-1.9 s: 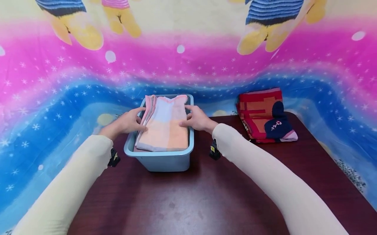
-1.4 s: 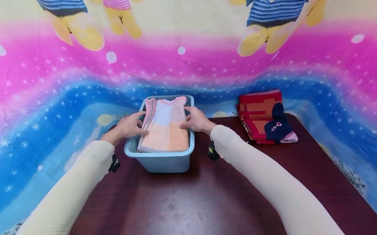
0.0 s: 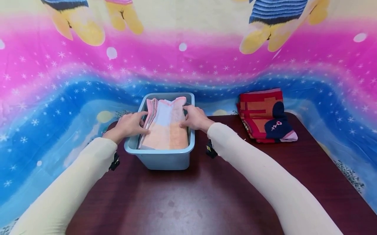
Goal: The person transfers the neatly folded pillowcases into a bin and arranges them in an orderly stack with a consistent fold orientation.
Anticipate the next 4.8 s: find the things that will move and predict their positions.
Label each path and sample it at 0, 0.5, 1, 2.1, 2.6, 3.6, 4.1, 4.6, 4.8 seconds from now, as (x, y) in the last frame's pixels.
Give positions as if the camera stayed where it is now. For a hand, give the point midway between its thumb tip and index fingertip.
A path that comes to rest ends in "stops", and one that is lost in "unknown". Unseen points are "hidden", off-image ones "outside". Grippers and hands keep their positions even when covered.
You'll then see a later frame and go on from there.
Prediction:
folded pastel plaid pillowcase: (166, 123) (166, 124) (169, 135) stops
left hand: (150, 122) (150, 122) (151, 125) (152, 123) (149, 119) (169, 128) (173, 132) (181, 133) (185, 132)
right hand: (182, 115) (182, 115) (181, 118) (180, 119) (184, 119) (200, 126) (206, 129) (213, 134) (215, 134)

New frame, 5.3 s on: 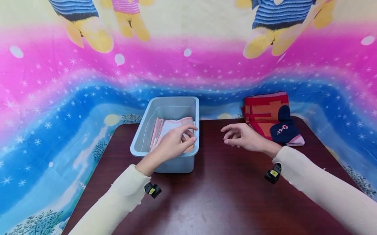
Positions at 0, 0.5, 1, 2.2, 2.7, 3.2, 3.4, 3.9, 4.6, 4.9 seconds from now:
folded red, orange and navy pillowcase: (270, 119) (270, 119) (270, 119) (270, 119) (270, 119) (270, 119) (270, 119) (268, 120) (265, 126) (263, 128)
left hand: (199, 135) (210, 136) (219, 138) (237, 160) (232, 165) (227, 164) (226, 164) (223, 166) (222, 169) (222, 169)
right hand: (225, 137) (233, 134) (240, 133) (259, 132) (275, 130) (279, 130) (276, 133) (275, 138) (273, 145) (272, 147)

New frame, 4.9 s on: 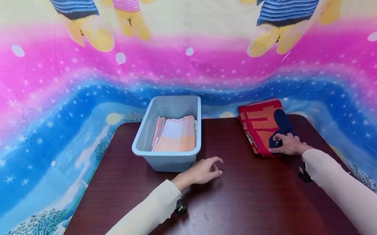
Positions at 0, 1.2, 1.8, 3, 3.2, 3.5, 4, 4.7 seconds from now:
folded red, orange and navy pillowcase: (267, 127) (255, 137) (252, 138) (246, 143) stops
left hand: (225, 169) (225, 172) (222, 166) (222, 165) (222, 164) (223, 163) (225, 160) (226, 153)
right hand: (275, 146) (263, 156) (259, 157) (257, 162) (259, 161) (260, 159) (264, 151) (272, 138)

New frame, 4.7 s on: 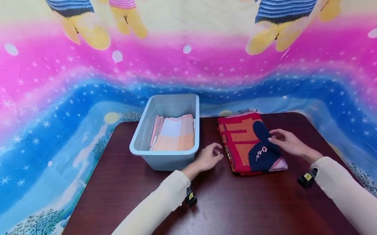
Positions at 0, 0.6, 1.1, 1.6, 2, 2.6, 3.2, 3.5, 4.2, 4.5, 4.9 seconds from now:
left hand: (224, 152) (225, 147) (229, 148) (228, 149) (228, 150) (229, 150) (228, 147) (230, 146) (233, 142) (237, 143) (236, 143)
right hand: (271, 136) (273, 136) (272, 138) (266, 144) (266, 145) (266, 147) (266, 147) (266, 146) (265, 146) (265, 146) (268, 141)

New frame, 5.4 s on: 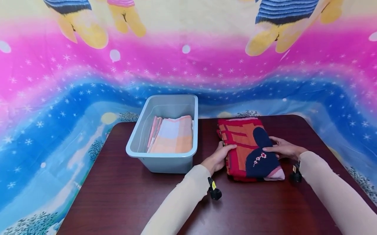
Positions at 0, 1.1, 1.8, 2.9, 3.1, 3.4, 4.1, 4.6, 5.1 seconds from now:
left hand: (236, 143) (234, 145) (234, 145) (236, 145) (237, 145) (237, 144) (237, 141) (233, 140) (234, 136)

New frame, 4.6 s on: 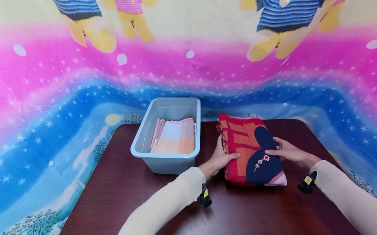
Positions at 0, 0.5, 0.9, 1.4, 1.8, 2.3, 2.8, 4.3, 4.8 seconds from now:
folded red, orange and navy pillowcase: (249, 148) (250, 145) (249, 143) (249, 144) (251, 142) (250, 140) (245, 137) (222, 132) (217, 130)
left hand: (234, 142) (235, 138) (233, 136) (232, 135) (233, 133) (232, 130) (225, 128) (200, 122) (195, 120)
right hand: (269, 145) (271, 141) (272, 139) (274, 139) (277, 137) (276, 134) (272, 131) (249, 124) (244, 122)

